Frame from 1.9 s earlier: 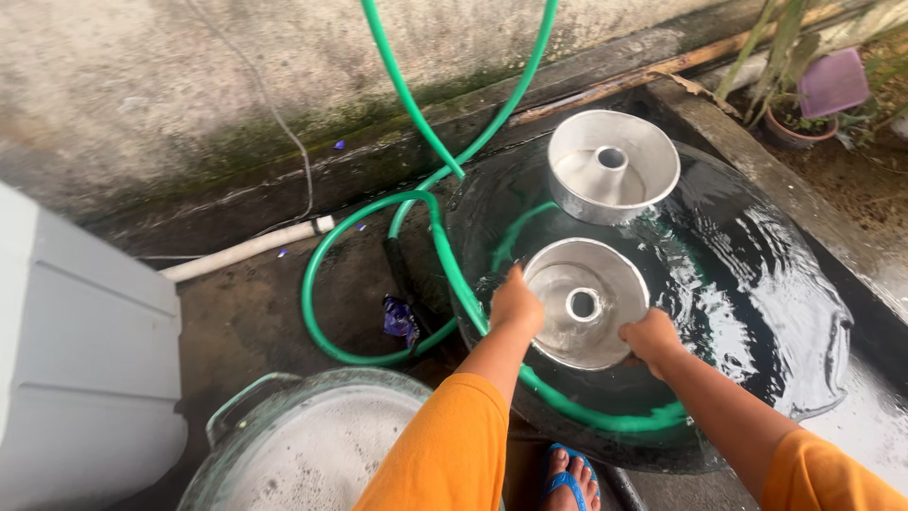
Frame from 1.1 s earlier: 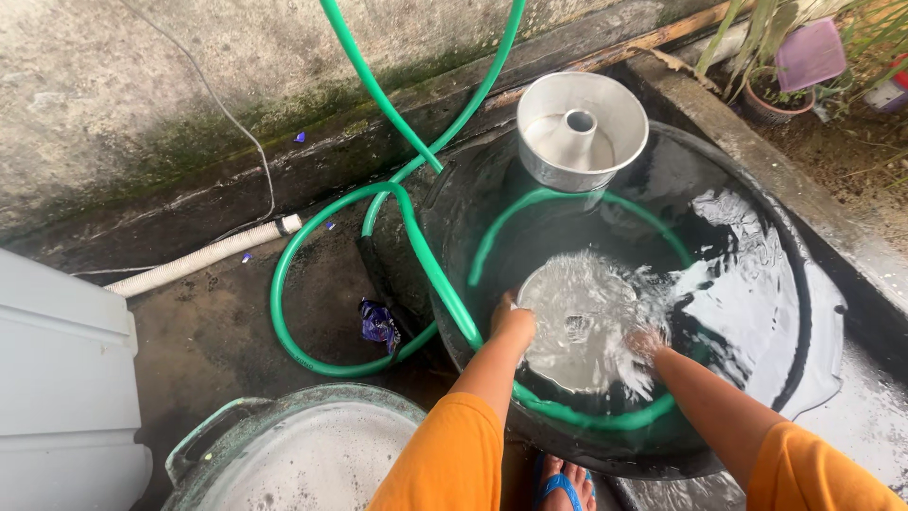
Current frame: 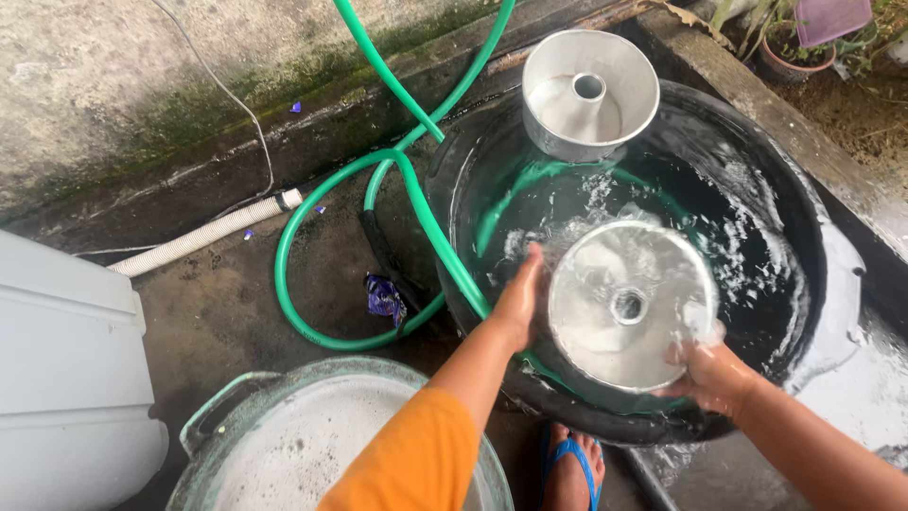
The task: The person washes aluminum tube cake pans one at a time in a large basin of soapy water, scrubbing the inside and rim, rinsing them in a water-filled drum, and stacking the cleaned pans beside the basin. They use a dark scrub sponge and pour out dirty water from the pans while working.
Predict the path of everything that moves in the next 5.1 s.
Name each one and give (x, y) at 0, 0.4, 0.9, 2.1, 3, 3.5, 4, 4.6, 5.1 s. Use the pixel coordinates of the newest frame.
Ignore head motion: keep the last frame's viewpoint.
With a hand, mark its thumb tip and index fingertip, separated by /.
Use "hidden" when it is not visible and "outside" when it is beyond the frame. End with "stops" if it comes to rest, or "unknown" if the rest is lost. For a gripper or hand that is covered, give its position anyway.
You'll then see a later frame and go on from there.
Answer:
clean aluminum tube cake pan: (630, 305) (631, 325) (530, 315) (139, 429) outside outside outside outside (42, 456)
clean aluminum tube cake pan: (589, 95) (589, 95) (589, 95) (607, 279) (558, 236) (278, 468) outside outside (105, 483)
left hand: (543, 239)/(576, 251) (528, 289)/(559, 270) (466, 327)/(433, 273) (133, 502)/(158, 483) outside outside outside outside outside
right hand: (666, 340)/(656, 329) (673, 361)/(674, 340) (628, 296)/(602, 223) (644, 281)/(649, 260) (591, 279)/(579, 257) (394, 380)/(363, 341) outside (94, 439)/(17, 385) (241, 322)/(250, 286)

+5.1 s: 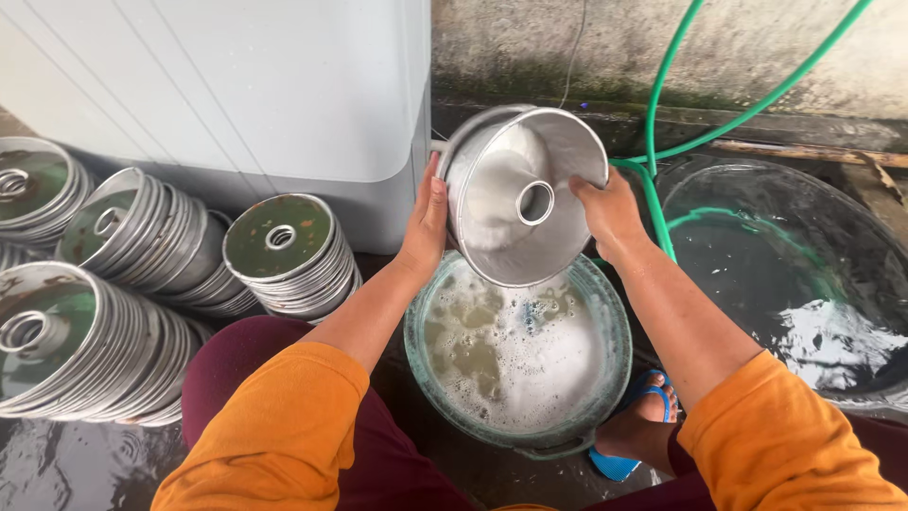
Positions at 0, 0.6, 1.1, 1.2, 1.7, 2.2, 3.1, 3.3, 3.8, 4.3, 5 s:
clean aluminum tube cake pan: (490, 177) outside outside outside hidden hidden hidden hidden hidden hidden hidden
clean aluminum tube cake pan: (529, 196) outside outside outside hidden hidden hidden hidden hidden hidden hidden
tube cake pan with yellow residue: (244, 369) (244, 369) (244, 369) (244, 369) (244, 369) (244, 369) (244, 369) (233, 385) (185, 370) (147, 219) (225, 201)
short stack of dirty tube cake pans: (260, 389) (260, 389) (260, 389) (260, 389) (260, 389) (260, 389) (260, 389) (260, 397) (222, 386) (178, 249) (241, 225)
left hand: (437, 180)/(433, 154) (490, 204)/(489, 181) (479, 246)/(479, 222) (476, 248)/(476, 224) (408, 264)/(399, 234) (250, 334)/(223, 324) (210, 435)/(185, 444) (238, 424)/(207, 424) (199, 423)/(151, 410) (127, 262)/(103, 249) (187, 229)/(182, 235)
right hand: (575, 179)/(579, 169) outside outside outside (778, 343)/(780, 300) (503, 387)/(502, 359) (304, 372)/(322, 363) (312, 383)/(319, 360) (300, 350)/(292, 332) (259, 199)/(265, 200) (301, 185)/(319, 177)

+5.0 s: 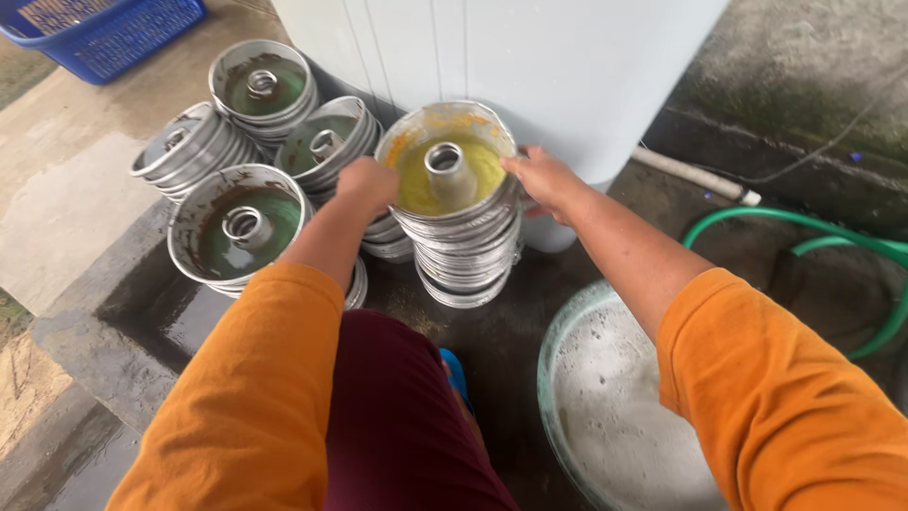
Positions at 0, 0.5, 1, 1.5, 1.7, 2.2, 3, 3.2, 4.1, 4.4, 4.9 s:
tube cake pan with yellow residue: (445, 162) (439, 167) (437, 152) (434, 138) (395, 139) (384, 111) (675, 244) (690, 326) (638, 371) (644, 383) (669, 409)
left hand: (393, 170)/(384, 172) (391, 191)/(365, 183) (399, 164)/(372, 165) (365, 121)/(386, 123) (339, 121)/(328, 109) (391, 123)/(290, 80) (570, 298)/(583, 201) (632, 360)/(618, 269) (573, 389)/(567, 330) (583, 388)/(569, 351) (592, 399)/(591, 355)
right hand: (505, 160)/(519, 154) (492, 166)/(508, 155) (507, 150)/(513, 144) (516, 110)/(516, 101) (556, 164)/(555, 166) (678, 379)/(671, 382) (657, 453)/(669, 410) (637, 451)/(634, 406) (644, 458)/(648, 449) (594, 428)/(589, 404) (629, 459)/(628, 455)

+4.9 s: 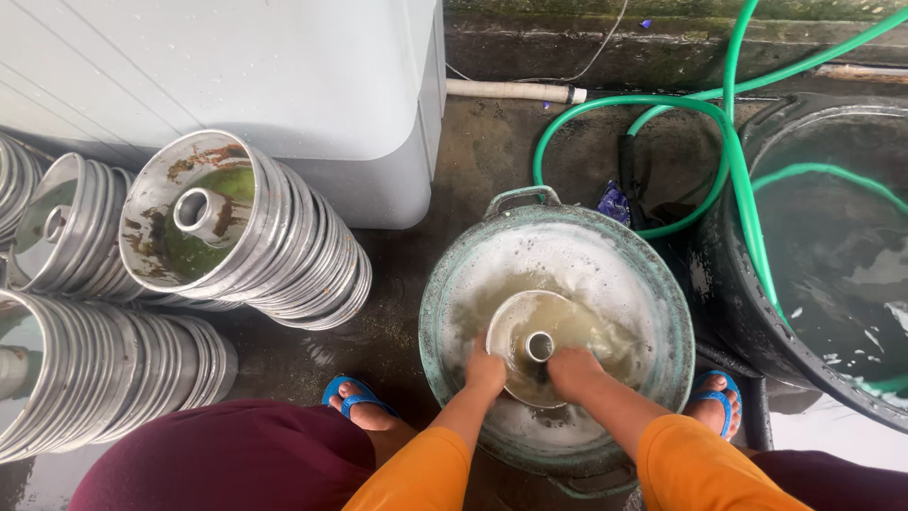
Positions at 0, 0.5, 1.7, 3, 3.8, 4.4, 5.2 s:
dark scrub sponge: (516, 355) (524, 347) (502, 337) (503, 381) hidden hidden (509, 359)
left hand: (494, 352)/(483, 308) (505, 318)/(486, 302) (494, 317)/(483, 301) (505, 318)/(478, 304) (522, 324)/(489, 305) (515, 311)/(477, 302) (508, 318)/(486, 302)
right hand: (555, 381)/(554, 376) (519, 354)/(522, 335) (502, 352)/(502, 347) (509, 401)/(501, 375) (512, 395)/(512, 377) (517, 381)/(524, 365) (507, 376)/(506, 363)

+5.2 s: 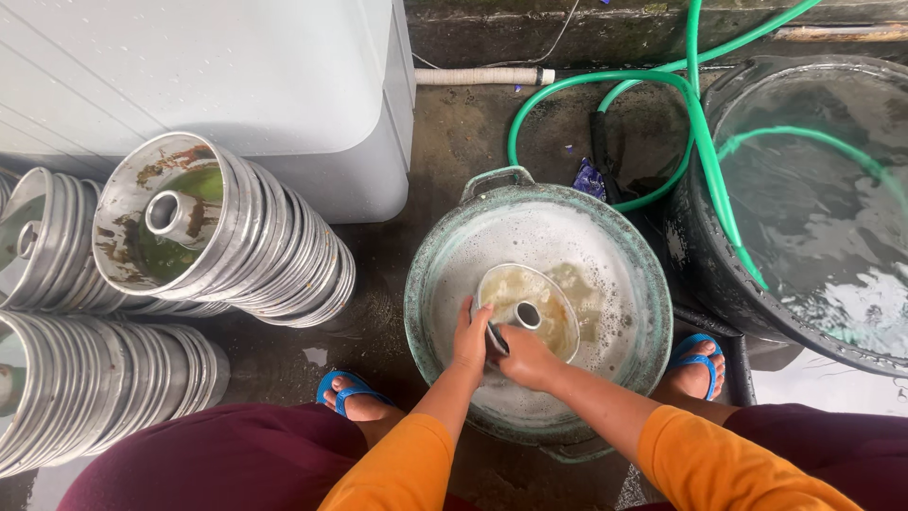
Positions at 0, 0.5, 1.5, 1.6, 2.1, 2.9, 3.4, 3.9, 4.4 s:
tube cake pan with yellow residue: (526, 315) (529, 332) (512, 316) (508, 319) (518, 320) (515, 322) (516, 311) (507, 323) (510, 320)
dark scrub sponge: (497, 341) (531, 376) (504, 370) (501, 369) (497, 348) (501, 362) (512, 344) (523, 327) (534, 310)
left hand: (491, 299)/(470, 287) (497, 311)/(486, 284) (495, 319)/(474, 282) (493, 318)/(473, 282) (490, 309)/(473, 279) (494, 317)/(476, 287) (498, 314)/(453, 290) (482, 317)/(460, 288) (484, 315)/(464, 280)
right hand: (495, 357)/(494, 345) (540, 379)/(529, 376) (492, 360)/(480, 346) (507, 365)/(490, 357) (500, 363)/(489, 353) (498, 364)/(484, 356) (483, 333)/(470, 332) (500, 363)/(485, 359) (540, 347)/(519, 341)

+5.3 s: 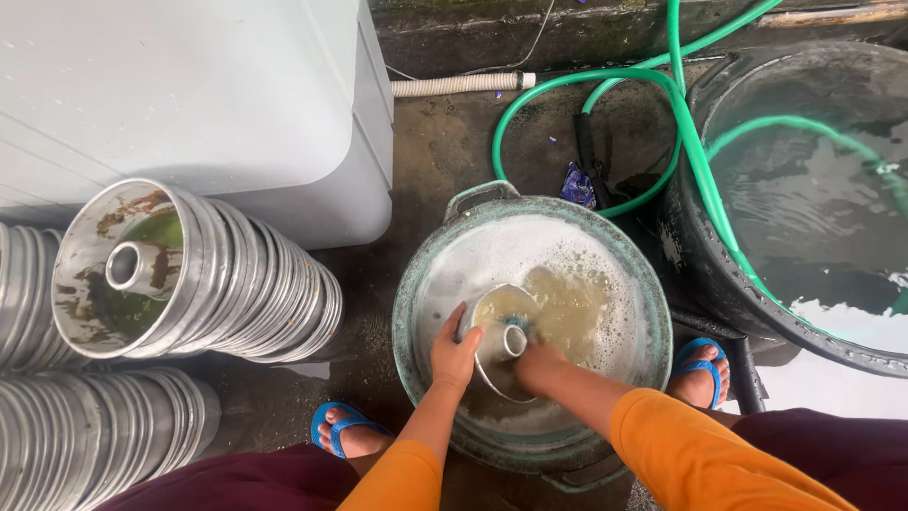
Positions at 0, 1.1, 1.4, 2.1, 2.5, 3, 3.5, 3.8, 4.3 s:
tube cake pan with yellow residue: (511, 339) (511, 336) (504, 311) (491, 303) (493, 312) (519, 369) (518, 361) (512, 351) (501, 333)
dark scrub sponge: (521, 331) (517, 295) (515, 284) (476, 333) (469, 337) (506, 323) (517, 315) (536, 326) (516, 365)
left hand: (481, 330)/(464, 305) (499, 326)/(474, 290) (492, 318)/(466, 273) (463, 303)/(437, 271) (464, 302)/(446, 278) (490, 323)/(489, 307) (494, 322)/(492, 303) (491, 321)/(487, 299) (477, 317)/(461, 287)
right hand: (529, 381)/(510, 367) (494, 342)/(494, 329) (504, 297)/(493, 295) (478, 343)/(480, 342) (480, 355)/(476, 349) (536, 341)/(511, 332) (547, 335)/(540, 330) (550, 332)/(540, 325) (525, 369)/(510, 367)

